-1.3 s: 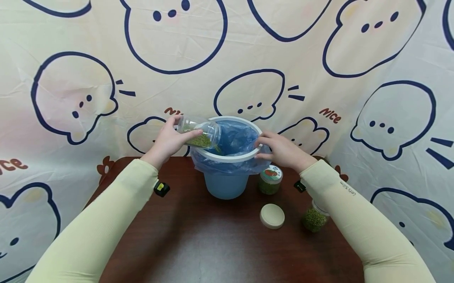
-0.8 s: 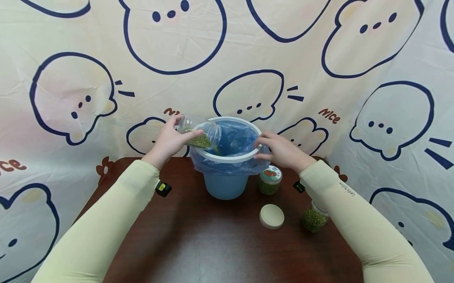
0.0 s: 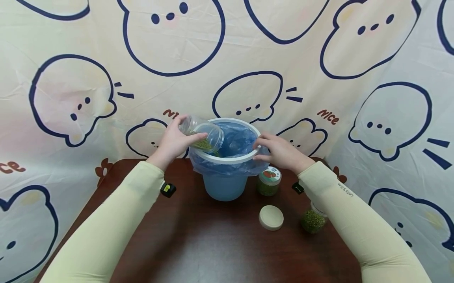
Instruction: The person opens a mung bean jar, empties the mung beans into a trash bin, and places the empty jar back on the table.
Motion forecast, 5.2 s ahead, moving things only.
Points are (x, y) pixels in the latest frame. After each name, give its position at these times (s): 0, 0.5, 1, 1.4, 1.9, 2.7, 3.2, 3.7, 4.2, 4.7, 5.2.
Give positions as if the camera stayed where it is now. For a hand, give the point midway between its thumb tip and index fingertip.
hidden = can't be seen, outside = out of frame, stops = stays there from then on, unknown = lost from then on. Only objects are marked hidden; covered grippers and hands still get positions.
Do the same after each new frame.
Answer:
clear wide plastic jar: (203, 134) (208, 136) (213, 136) (217, 137) (218, 137) (218, 132) (213, 130) (205, 131) (193, 134) (186, 135) (184, 141)
left hand: (192, 124) (201, 125) (210, 127) (217, 128) (219, 131) (212, 128) (204, 128) (195, 132) (182, 133) (176, 139) (179, 142)

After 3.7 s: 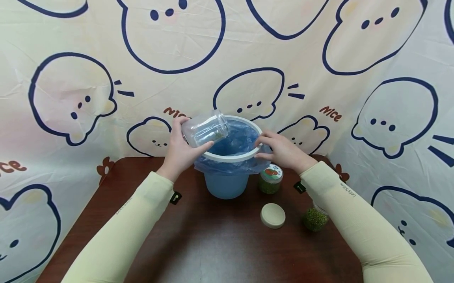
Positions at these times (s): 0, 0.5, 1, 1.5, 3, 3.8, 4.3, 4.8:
clear wide plastic jar: (206, 130) (194, 132) (186, 133) (185, 139) (174, 186) (169, 195) stops
left hand: (196, 130) (182, 132) (177, 137) (180, 140) (170, 186) (165, 195) (163, 196) (163, 199)
right hand: (251, 154) (251, 154) (250, 154) (250, 155) (264, 191) (261, 202) stops

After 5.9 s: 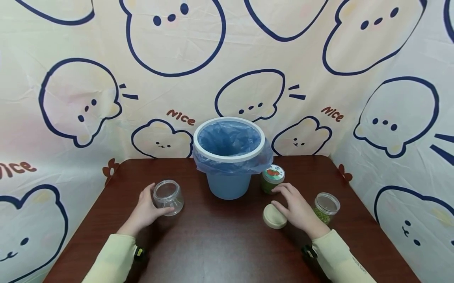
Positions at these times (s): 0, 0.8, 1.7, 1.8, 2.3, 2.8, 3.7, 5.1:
clear jar of mung beans: (272, 182) (272, 182) (270, 182) (270, 182) (270, 182) (271, 181) (271, 188) (242, 212)
jar lid with orange fruit picture: (273, 174) (273, 174) (273, 172) (273, 172) (273, 172) (275, 172) (276, 180) (248, 208)
left hand: (159, 196) (178, 180) (197, 184) (197, 185) (197, 186) (196, 187) (196, 197) (225, 220)
right hand: (268, 196) (271, 175) (268, 170) (267, 170) (268, 171) (270, 171) (270, 177) (240, 205)

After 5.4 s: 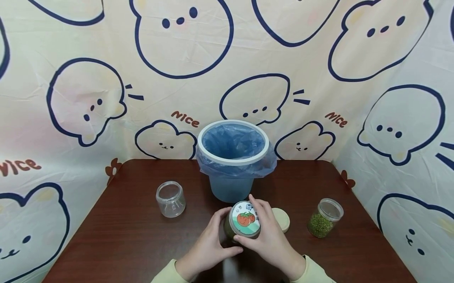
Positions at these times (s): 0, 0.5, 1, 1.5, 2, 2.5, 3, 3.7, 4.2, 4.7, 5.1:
clear jar of mung beans: (241, 222) (238, 228) (237, 233) (239, 235) (238, 239) (238, 240) (237, 240) (239, 243) (238, 246) (237, 250) (237, 250)
jar lid with orange fruit picture: (245, 219) (242, 224) (241, 228) (244, 231) (244, 236) (245, 237) (245, 236) (245, 240) (245, 243) (245, 247) (246, 248)
left hand: (232, 227) (235, 228) (233, 232) (235, 235) (234, 240) (234, 240) (235, 240) (237, 243) (236, 247) stops
right hand: (237, 214) (233, 220) (230, 225) (230, 230) (228, 235) (229, 236) (229, 235) (229, 241) (229, 243) (230, 248) (232, 250)

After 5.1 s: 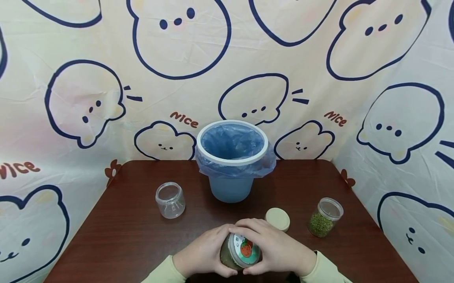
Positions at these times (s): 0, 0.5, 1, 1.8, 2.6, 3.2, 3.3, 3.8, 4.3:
clear jar of mung beans: (237, 251) (236, 239) (235, 233) (236, 235) (235, 235) stops
jar lid with orange fruit picture: (245, 248) (243, 234) (242, 227) (244, 231) (244, 229) (245, 231) (245, 232) (245, 235) (245, 236)
left hand: (235, 249) (235, 239) (232, 232) (235, 234) (235, 235) stops
right hand: (231, 250) (235, 236) (236, 229) (238, 232) (236, 231) (236, 233) (236, 234) (237, 238) (239, 239)

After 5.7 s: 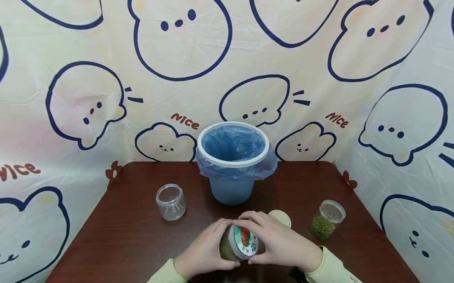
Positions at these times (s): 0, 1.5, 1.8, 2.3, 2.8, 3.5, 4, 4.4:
jar lid with orange fruit picture: (245, 240) (250, 235) (256, 223) (259, 219) (255, 223) (255, 229) stops
left hand: (236, 243) (234, 242) (231, 240) (227, 238) stops
right hand: (236, 243) (242, 240) (247, 226) (251, 219) (245, 225) (246, 231) stops

